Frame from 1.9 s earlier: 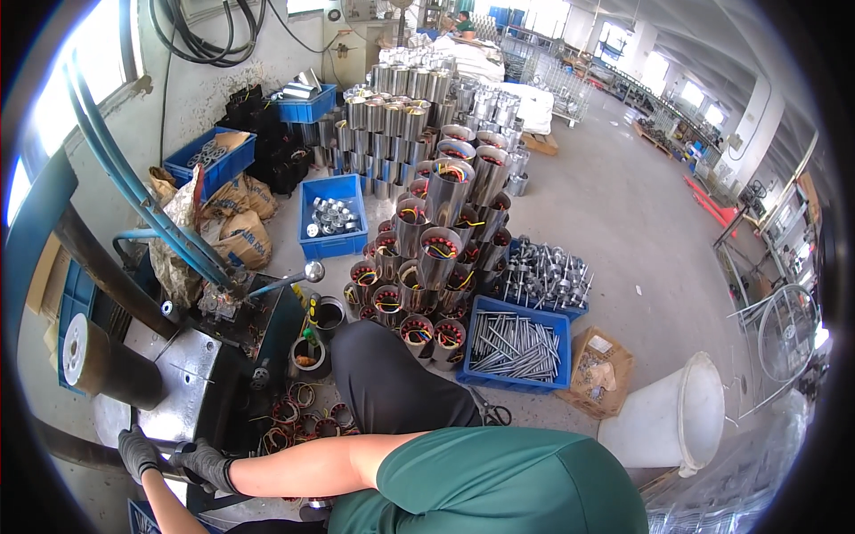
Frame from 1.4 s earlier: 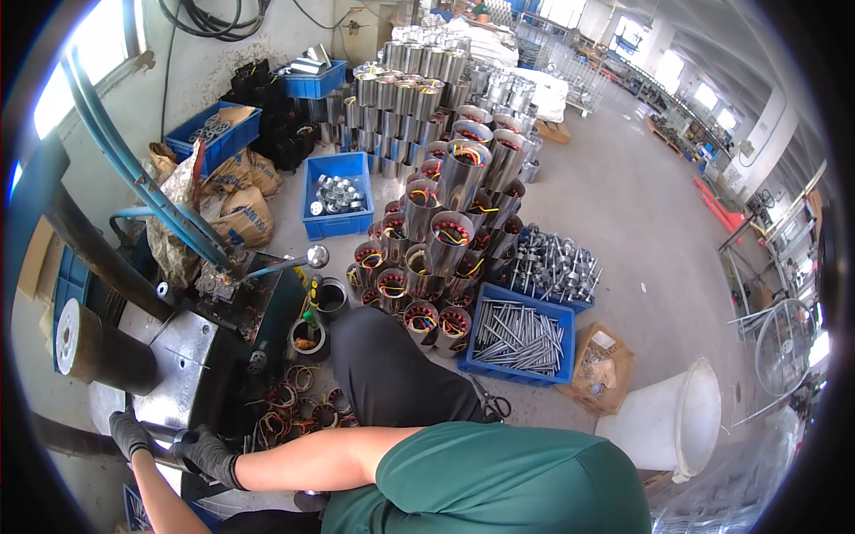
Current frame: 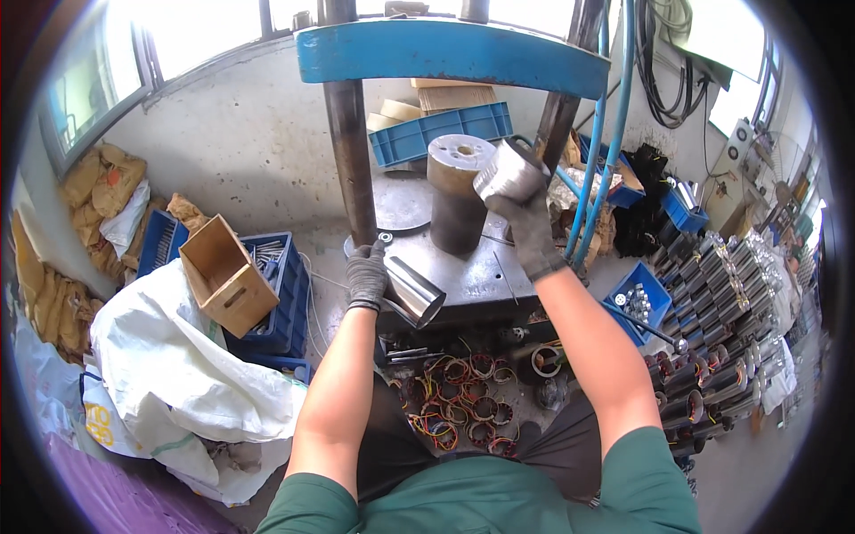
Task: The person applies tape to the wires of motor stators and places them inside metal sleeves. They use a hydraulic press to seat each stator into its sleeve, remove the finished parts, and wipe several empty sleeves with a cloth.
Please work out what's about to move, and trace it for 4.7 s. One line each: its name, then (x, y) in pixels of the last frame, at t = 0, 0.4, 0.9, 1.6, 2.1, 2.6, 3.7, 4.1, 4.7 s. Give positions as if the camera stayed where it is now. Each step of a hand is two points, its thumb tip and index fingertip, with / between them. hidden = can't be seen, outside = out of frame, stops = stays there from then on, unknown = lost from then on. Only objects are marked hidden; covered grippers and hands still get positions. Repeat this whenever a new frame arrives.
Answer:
shiny steel sleeve with fitted stator: (412, 291) (418, 291) (481, 342) (612, 396) (565, 447) (556, 477) (584, 475) hidden hidden
short grey metal spacer tube: (509, 174) (478, 129) stops
left hand: (380, 241)/(378, 253) (390, 236)/(386, 246) (476, 309)/(471, 305) (453, 302)/(458, 282) (439, 348)/(450, 343) (437, 373)/(449, 371) (448, 373)/(453, 364) (460, 342)/(468, 329) (463, 343)/(466, 330)
right hand: (490, 202)/(513, 168) (461, 155)/(498, 134) (487, 307)/(472, 323) (627, 428)/(621, 414) (565, 453)/(565, 457) (550, 478)/(544, 479) (605, 459)/(600, 459) (545, 381)/(543, 362) (488, 407)/(494, 391)

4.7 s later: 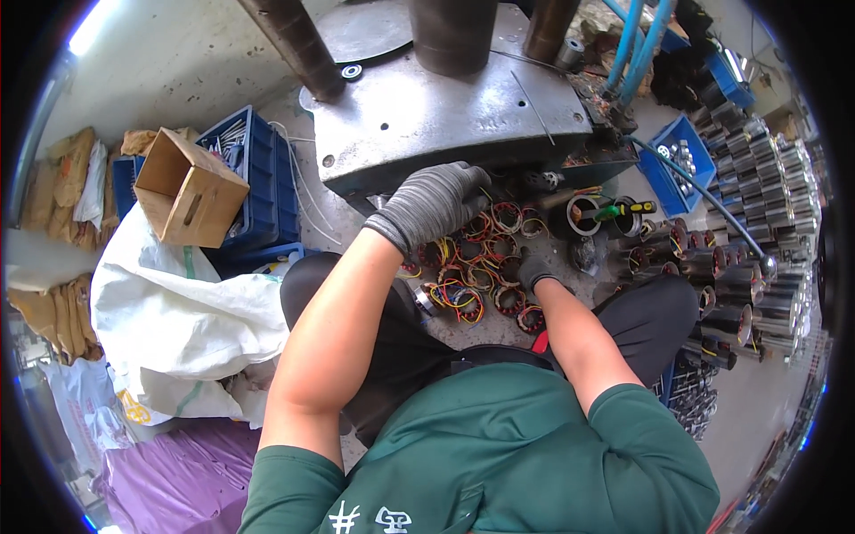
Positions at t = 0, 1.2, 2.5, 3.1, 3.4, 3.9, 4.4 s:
red-wound stator with coloured wires: hidden (557, 135) (538, 138) (537, 131) (534, 131) (517, 122) (458, 98)
left hand: (480, 201)/(482, 182) (558, 187)/(532, 91) (547, 174)/(515, 86) (551, 174)/(518, 108) (541, 165)/(531, 120) (528, 158)/(509, 109) (382, 108)/(493, 92)
right hand: (516, 267)/(522, 247) (571, 156)/(552, 125) (577, 149)/(542, 125) (577, 158)/(563, 124) (572, 161)/(568, 131) (561, 163)/(564, 146) (541, 189)/(542, 158)

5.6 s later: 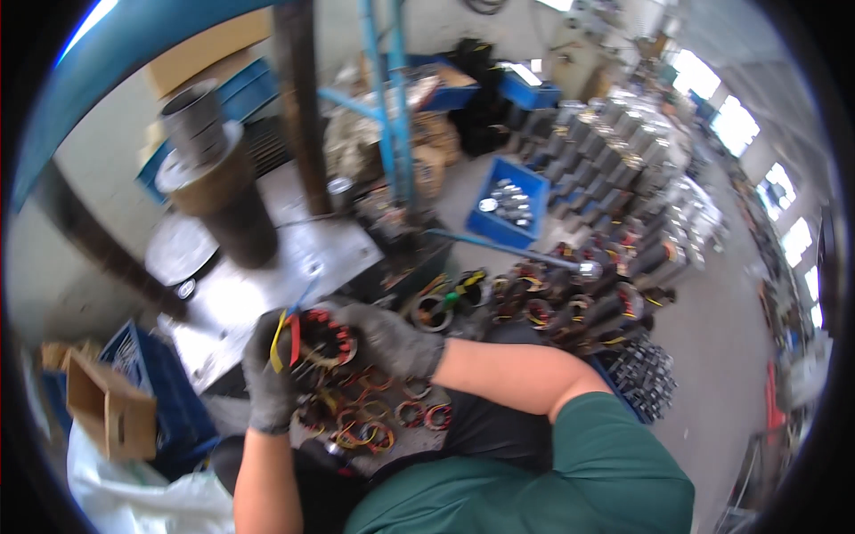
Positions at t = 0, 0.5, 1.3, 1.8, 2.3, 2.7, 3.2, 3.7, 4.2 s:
red-wound stator with coloured wires: (322, 339) (333, 331) (323, 342) (318, 342) (344, 327) (338, 334) (332, 324) (199, 84) (187, 93)
left hand: (294, 330)/(297, 316) (326, 350)/(327, 329) (323, 351)/(319, 321) (319, 344)/(310, 324) (349, 368)/(333, 317) (360, 374)/(340, 340) (354, 357)/(336, 302) (205, 109)/(193, 84) (198, 105)/(185, 102)
right hand: (336, 313)/(312, 314) (322, 355)/(310, 332) (325, 368)/(313, 321) (322, 375)/(321, 317) (352, 328)/(333, 305) (348, 300)/(344, 272) (336, 359)/(322, 284) (326, 320)/(319, 285) (344, 379)/(324, 342)

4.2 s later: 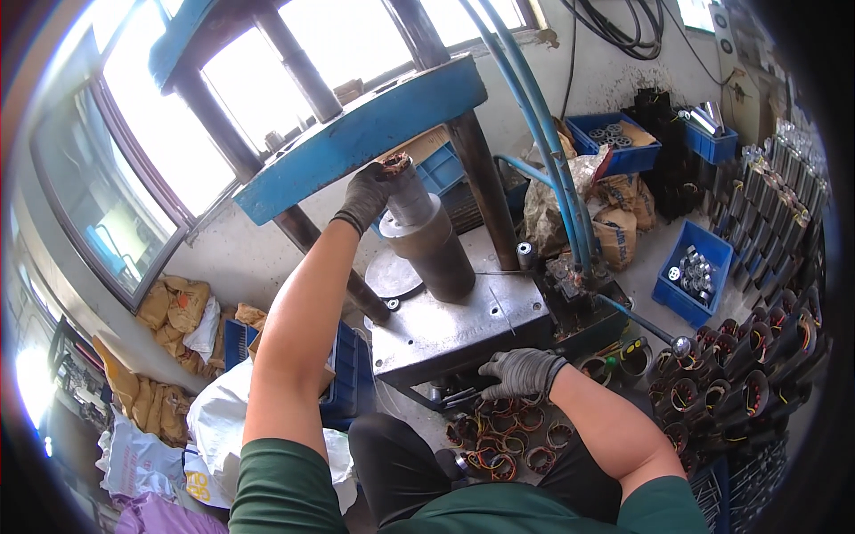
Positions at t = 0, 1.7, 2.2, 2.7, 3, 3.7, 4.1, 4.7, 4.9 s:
shiny steel sleeve: hidden hidden outside (379, 482) (339, 410) (338, 260) (330, 205) (348, 164) (356, 153)
blue press lever with steel ball knob: (639, 319) (639, 319) (639, 319) (639, 319) (627, 295) (621, 260) (617, 264) stops
left hand: (407, 178)/(397, 172) (369, 506)/(371, 506) outside (393, 488)/(383, 486) (322, 425)/(319, 423) (308, 265)/(333, 243) (312, 204)/(325, 191) (332, 151)/(346, 149) (344, 139)/(350, 140)
right hand: (484, 398)/(484, 368) (520, 415)/(511, 398) (551, 406)/(541, 392) (698, 335)/(704, 314) (682, 281)/(695, 255) (653, 196)/(666, 179) (649, 198)/(664, 181) (646, 200)/(658, 184) (646, 201)/(658, 185)

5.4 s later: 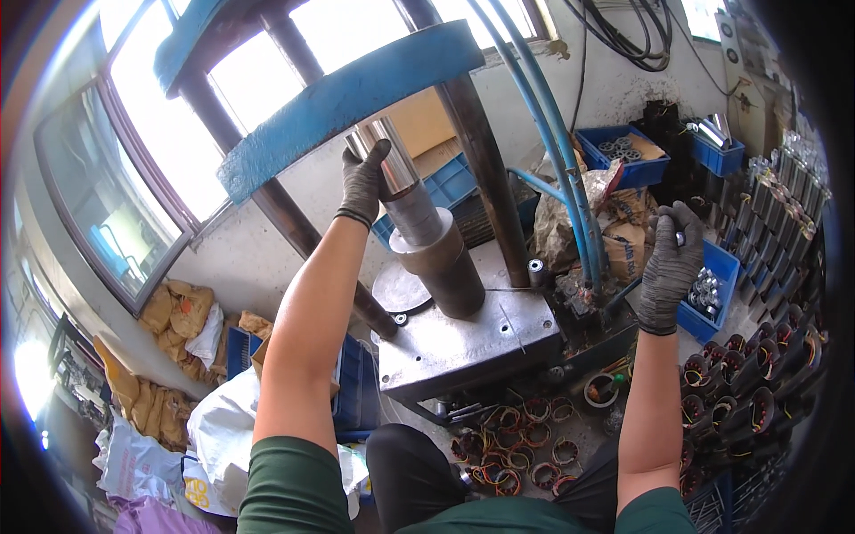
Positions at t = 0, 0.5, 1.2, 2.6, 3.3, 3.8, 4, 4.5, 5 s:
shiny steel sleeve: (383, 158) (387, 161) (399, 158) (398, 156) (400, 162) (404, 160) (401, 161) (402, 172) (403, 176)
blue press lever with steel ball knob: (631, 287) (643, 293) (628, 334) (621, 361) (613, 353) (603, 318) (615, 354) (624, 361) (625, 359)
left hand: (388, 142)/(367, 138) (397, 150)/(366, 142) (429, 200)/(405, 189) (435, 201)/(401, 184) (436, 200)/(397, 179) (436, 194)/(394, 171) (437, 198)/(396, 174) (436, 203)/(396, 179) (422, 195)/(397, 182)
right hand: (666, 219)/(672, 203) (674, 217)/(678, 194) (657, 373)/(661, 343) (647, 420)/(660, 414) (646, 406)/(651, 387) (644, 264)/(643, 220) (643, 419)/(647, 397) (642, 423)/(654, 421) (642, 423)/(656, 419)

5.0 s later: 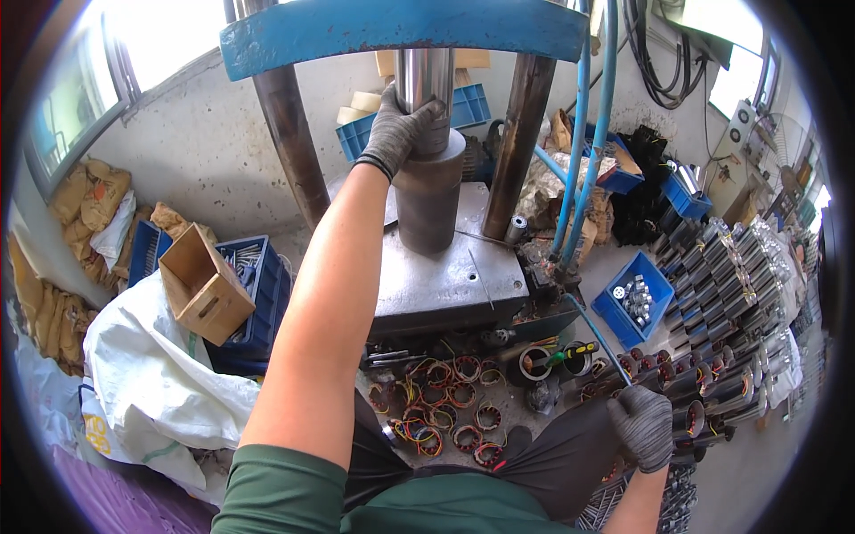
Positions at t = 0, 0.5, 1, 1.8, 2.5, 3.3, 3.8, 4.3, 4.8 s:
shiny steel sleeve: (425, 79) (425, 86) (426, 93) (427, 98) (429, 104) (429, 106) (426, 110) (400, 229) (399, 259)
blue press lever with steel ball knob: (600, 340) (599, 342) (604, 331) (606, 337) (603, 336) (608, 310) (635, 269) (638, 319) (638, 319)
left hand: (443, 106)/(409, 84) (447, 107)/(412, 89) (452, 113)/(412, 86) (449, 117)/(411, 100) (450, 120)/(412, 103) (451, 120)/(410, 92) (443, 124)/(409, 101) (407, 248)/(389, 209) (400, 264)/(399, 252)
right hand: (612, 404)/(622, 403) (620, 400)/(625, 397) (630, 389)/(628, 374) (632, 394)/(627, 381) (632, 395)/(625, 380) (658, 305)/(659, 298) (642, 178)/(657, 173) (650, 242)/(678, 207) (445, 334)/(476, 275)

